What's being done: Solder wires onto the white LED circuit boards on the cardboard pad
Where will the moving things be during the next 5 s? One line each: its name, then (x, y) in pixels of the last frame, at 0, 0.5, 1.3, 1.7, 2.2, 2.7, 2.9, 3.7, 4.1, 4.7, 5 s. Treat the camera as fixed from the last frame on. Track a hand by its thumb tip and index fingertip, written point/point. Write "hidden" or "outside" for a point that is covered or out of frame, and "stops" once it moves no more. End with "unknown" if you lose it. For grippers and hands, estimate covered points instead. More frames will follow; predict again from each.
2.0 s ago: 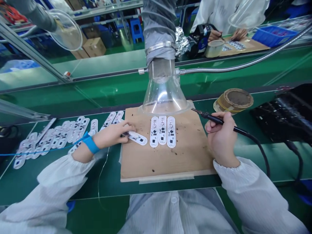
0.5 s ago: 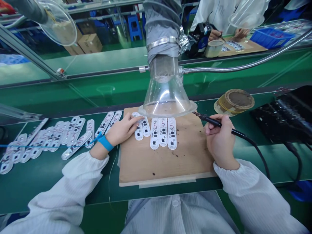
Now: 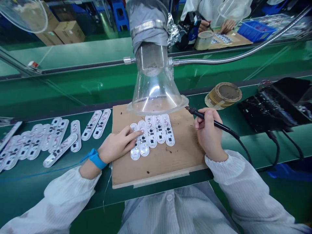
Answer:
black soldering iron: (209, 120) (207, 121) (189, 133) (187, 134) stops
white oval LED circuit board: (135, 142) (148, 137) stops
white oval LED circuit board: (143, 138) (155, 133) stops
thin silver solder wire: (111, 173) (123, 158) (125, 154) stops
left hand: (133, 138)/(141, 133) (147, 131)/(149, 123) (143, 129)/(141, 132) (144, 127)/(140, 132) (145, 129)/(144, 132) (143, 128)/(141, 132) (144, 128)/(142, 132) (139, 126)/(142, 129) (138, 121)/(139, 124) (142, 128)/(136, 134) (142, 129)/(137, 135)
right hand: (208, 108)/(198, 113) (194, 115)/(196, 113) (184, 129)/(182, 131) (180, 131)/(178, 133) (179, 131)/(178, 133) (180, 131)/(178, 133) (177, 132)/(176, 133) (176, 134)/(175, 134) (179, 133)/(177, 133) stops

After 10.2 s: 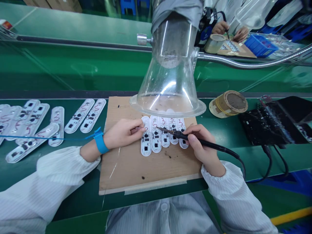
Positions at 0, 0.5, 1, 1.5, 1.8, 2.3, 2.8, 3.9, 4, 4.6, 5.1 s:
black soldering iron: (194, 140) (197, 138) (198, 138) (196, 140) (196, 140) (196, 140) (194, 140) (192, 139) (192, 139) (193, 140) (205, 135)
right hand: (187, 135)/(184, 135) (191, 133)/(188, 133) (193, 133)/(189, 133) (190, 134)/(186, 135) (190, 134)/(186, 135) (190, 134)/(185, 135) (188, 134)/(185, 136) (186, 134)/(183, 136) (186, 134)/(183, 135) (186, 133)/(183, 136) (201, 128)/(196, 132)

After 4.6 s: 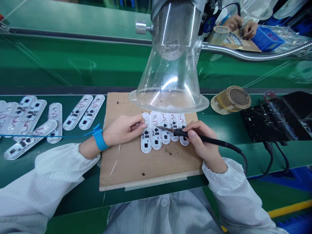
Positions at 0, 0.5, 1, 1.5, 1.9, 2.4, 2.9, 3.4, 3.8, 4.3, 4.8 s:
black soldering iron: (194, 136) (206, 132) (203, 134) (201, 136) (199, 136) (194, 139) (191, 138) stops
thin silver solder wire: (119, 153) (119, 152) (118, 151) (121, 146) (120, 148) stops
left hand: (144, 126)/(138, 130) (144, 125)/(139, 129) (145, 124)/(144, 127) (139, 114)/(138, 119) (142, 125)/(136, 131) (139, 128)/(134, 133) (140, 127)/(134, 133) (140, 127)/(135, 133) stops
right hand: (187, 130)/(184, 132) (203, 125)/(198, 128) (201, 127)/(196, 130) (200, 129)/(194, 132) (198, 130)/(192, 132) (187, 134)/(184, 134) (183, 134)/(180, 134) stops

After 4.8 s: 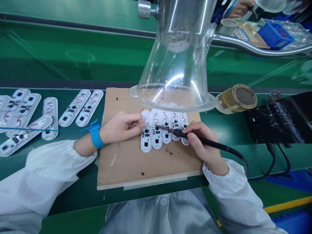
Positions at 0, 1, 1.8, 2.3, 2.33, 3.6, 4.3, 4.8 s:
black soldering iron: (194, 138) (194, 137) (193, 136) (193, 136) (193, 136) (206, 131) (202, 137) (199, 137)
left hand: (142, 124)/(137, 131) (144, 124)/(136, 130) (144, 124)/(138, 130) (144, 124)/(138, 130) (144, 124)/(138, 130) (143, 123)/(137, 129) (142, 125)/(134, 131) (134, 125)/(126, 131)
right hand: (186, 132)/(183, 133) (187, 132)/(183, 133) (185, 132)/(182, 131) (185, 132)/(182, 131) (185, 132)/(182, 131) (203, 125)/(198, 126) (199, 132)/(193, 131) (194, 134)/(190, 133)

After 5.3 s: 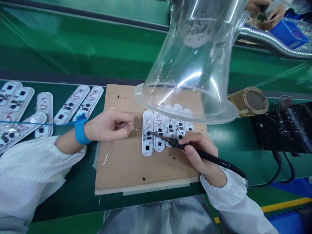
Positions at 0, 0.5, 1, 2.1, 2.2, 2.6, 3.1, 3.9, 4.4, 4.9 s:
black soldering iron: (191, 150) (188, 149) (187, 148) (186, 149) (186, 149) (187, 145) (197, 145) (189, 148) stops
right hand: (186, 145)/(181, 144) (180, 148)/(177, 145) (179, 147)/(176, 143) (176, 143)/(174, 147) (176, 144)/(174, 147) (176, 142)/(174, 144) (193, 138)/(187, 141) (181, 145)/(178, 143) (178, 144)/(176, 143) (177, 144)/(176, 146)

